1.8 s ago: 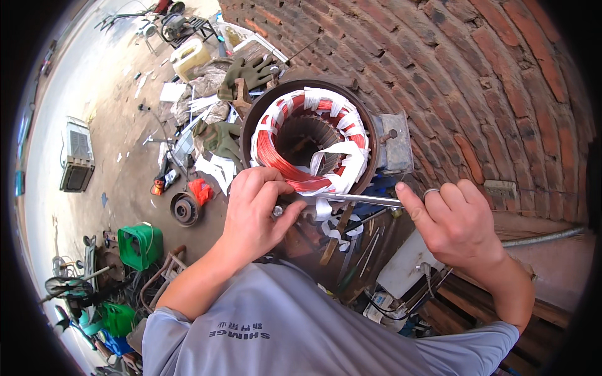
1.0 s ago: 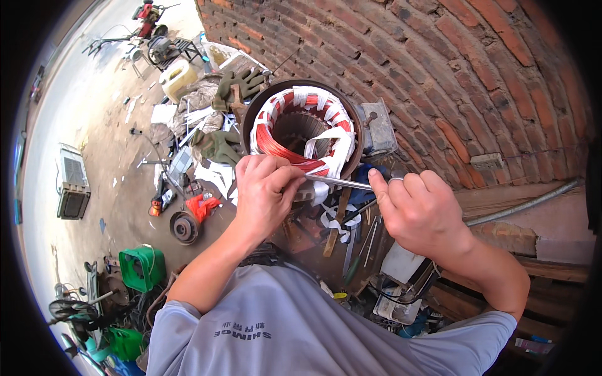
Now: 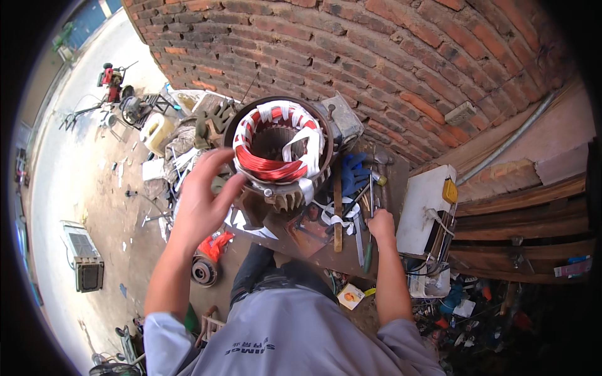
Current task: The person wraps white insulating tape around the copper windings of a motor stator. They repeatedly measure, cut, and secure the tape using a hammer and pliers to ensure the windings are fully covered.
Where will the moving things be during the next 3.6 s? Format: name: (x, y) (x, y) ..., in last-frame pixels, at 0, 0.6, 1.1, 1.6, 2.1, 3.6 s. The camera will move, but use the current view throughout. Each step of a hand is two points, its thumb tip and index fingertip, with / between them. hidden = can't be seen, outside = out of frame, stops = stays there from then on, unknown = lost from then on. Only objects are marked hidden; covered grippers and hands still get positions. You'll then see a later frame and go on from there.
white insulating tape strip: (299, 146) (292, 158) (287, 182) (289, 170) (289, 183) (286, 191)
flat metal prying tool: (372, 196) (363, 177) (347, 144) (347, 144) (347, 144) hidden
left hand: (238, 179)/(231, 156) (283, 160)/(277, 159) (276, 210)/(286, 191) (278, 187)/(285, 171) (274, 226)/(288, 205) (280, 210)/(291, 226)
right hand: (366, 220)/(373, 217) (297, 180)/(312, 157) (287, 230)/(301, 219) (309, 192)/(310, 184) (291, 205)/(287, 211) (373, 211)/(376, 212)

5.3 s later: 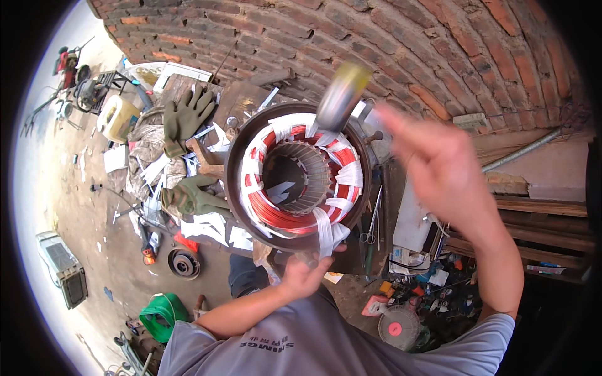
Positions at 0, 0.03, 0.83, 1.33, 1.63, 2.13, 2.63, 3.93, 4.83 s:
white insulating tape strip: (325, 233) (324, 232) (321, 244) (323, 252) (325, 253) (313, 237) (308, 229) (323, 241) (313, 238)
yellow-faced mallet: (342, 97) (361, 76) (355, 117) (302, 186) (303, 193) (367, 213) (349, 197) (382, 194) (382, 194)
left hand: (328, 258)/(337, 247) (327, 258)/(337, 247) (328, 269)/(338, 255) (329, 269)/(338, 260) (329, 269)/(334, 267) (319, 261)/(324, 240) (316, 252)/(324, 240) (296, 238)/(338, 221) (298, 227)/(317, 219)
right hand: (397, 163)/(373, 131) (405, 139)/(384, 105) (407, 171)/(382, 131) (370, 206)/(338, 183) (375, 209)/(339, 188) (386, 243)/(390, 218) (364, 238)/(372, 213) (322, 246)/(321, 262) (320, 250)/(323, 260)

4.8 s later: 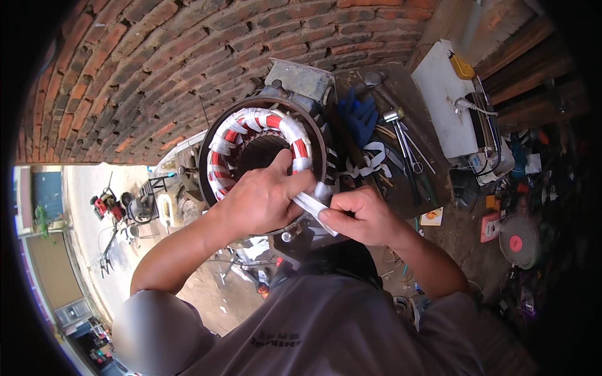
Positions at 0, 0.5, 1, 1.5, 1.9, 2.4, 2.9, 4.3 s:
white insulating tape strip: (313, 209) (301, 204) (304, 199) (311, 194) (317, 182) (333, 187) (325, 214) (282, 223)
left hand: (298, 206)/(305, 189) (295, 203)/(302, 188) (297, 206)/(305, 192) (298, 192)/(296, 182) (303, 180)/(303, 169) (319, 177)/(316, 168) (323, 173)/(326, 166) (312, 172)/(310, 137)
right hand: (322, 217)/(339, 224) (296, 215)/(311, 228) (315, 208)/(324, 219) (333, 196)/(343, 170) (332, 184)/(336, 176) (340, 208)/(338, 210) (309, 278)/(306, 289) (250, 263)/(265, 269)

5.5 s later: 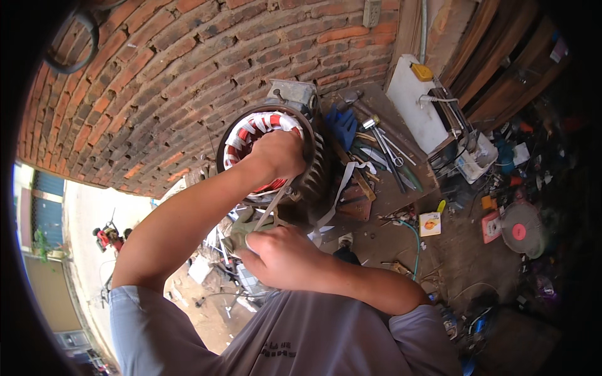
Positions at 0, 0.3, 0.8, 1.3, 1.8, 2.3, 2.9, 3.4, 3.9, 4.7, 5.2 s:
white insulating tape strip: (271, 207) (285, 209) (285, 212) (273, 242) (442, 178) (363, 147) (328, 216) (340, 150) (323, 176) (330, 187) (346, 141)
red wire threading needle: hidden hidden hidden hidden hidden hidden (319, 214) hidden hidden (283, 172) (221, 115)
left hand: (294, 162)/(289, 157) (300, 159)/(285, 165) (269, 227)/(281, 238) (298, 323)/(308, 309) (241, 342)/(246, 336) (347, 258)/(340, 238) (315, 232)/(302, 222) (273, 237)/(264, 225) (269, 235)/(261, 223) (261, 163)/(260, 162) (198, 105)/(194, 111)
right hand: (243, 251)/(260, 255) (263, 254)/(273, 254) (310, 322)/(316, 307) (243, 179)/(230, 218) (510, 38)/(499, 31) (356, 216)/(339, 177) (337, 204)/(316, 194) (346, 154)/(347, 148) (336, 168)/(322, 161) (345, 179)/(342, 174) (355, 137)/(369, 103)

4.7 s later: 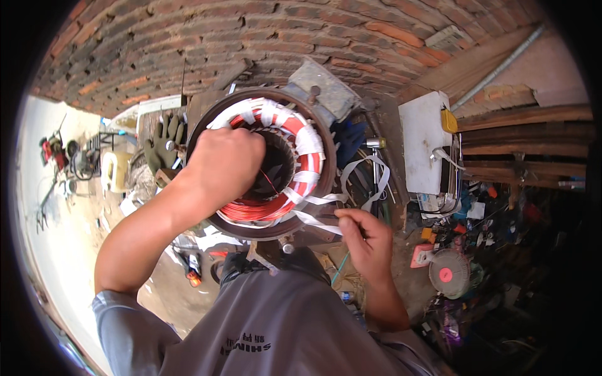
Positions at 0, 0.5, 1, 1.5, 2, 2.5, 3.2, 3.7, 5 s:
white insulating tape strip: (320, 223) (367, 193) (381, 139) (371, 197) (408, 300) (362, 317) (410, 344) (529, 138) (287, 203)
red wire threading needle: (268, 180) (212, 81) (277, 183) (350, 286) (387, 333) hidden hidden hidden hidden
left hand: (243, 159)/(241, 156) (183, 54)/(174, 61) unknown
right hand: (340, 221)/(337, 212) (371, 181)/(407, 155) (320, 170)/(331, 158) (357, 231)/(348, 248) (491, 375)/outside outside unknown

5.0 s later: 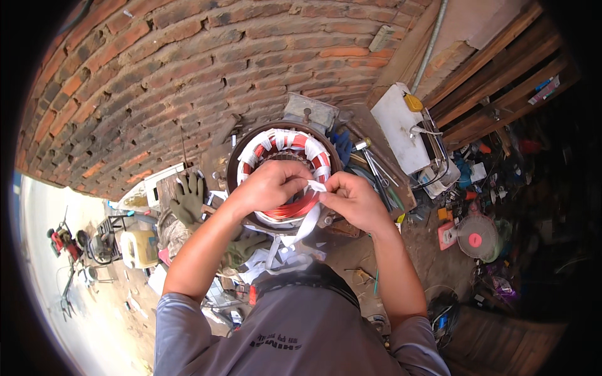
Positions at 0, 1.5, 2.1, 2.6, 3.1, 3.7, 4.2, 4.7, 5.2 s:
white insulating tape strip: (313, 202) (320, 195) (319, 189) (325, 196) (319, 187) (308, 192) (306, 194) (306, 202) (312, 209)
left hand: (303, 185)/(307, 182) (314, 183)/(316, 180) (306, 190)/(305, 184) (315, 191)/(316, 190) (310, 184)/(310, 174) (294, 199)/(292, 194) (290, 203)/(284, 203) (285, 199)/(287, 196) (308, 227)/(312, 212)
right hand: (321, 198)/(323, 193) (326, 190)/(324, 191) (326, 184)/(322, 190) (327, 192)/(338, 189) (327, 181)/(322, 182) (315, 183)/(310, 187) (311, 184)/(307, 191) (313, 199)/(312, 207) (339, 214)/(332, 217)

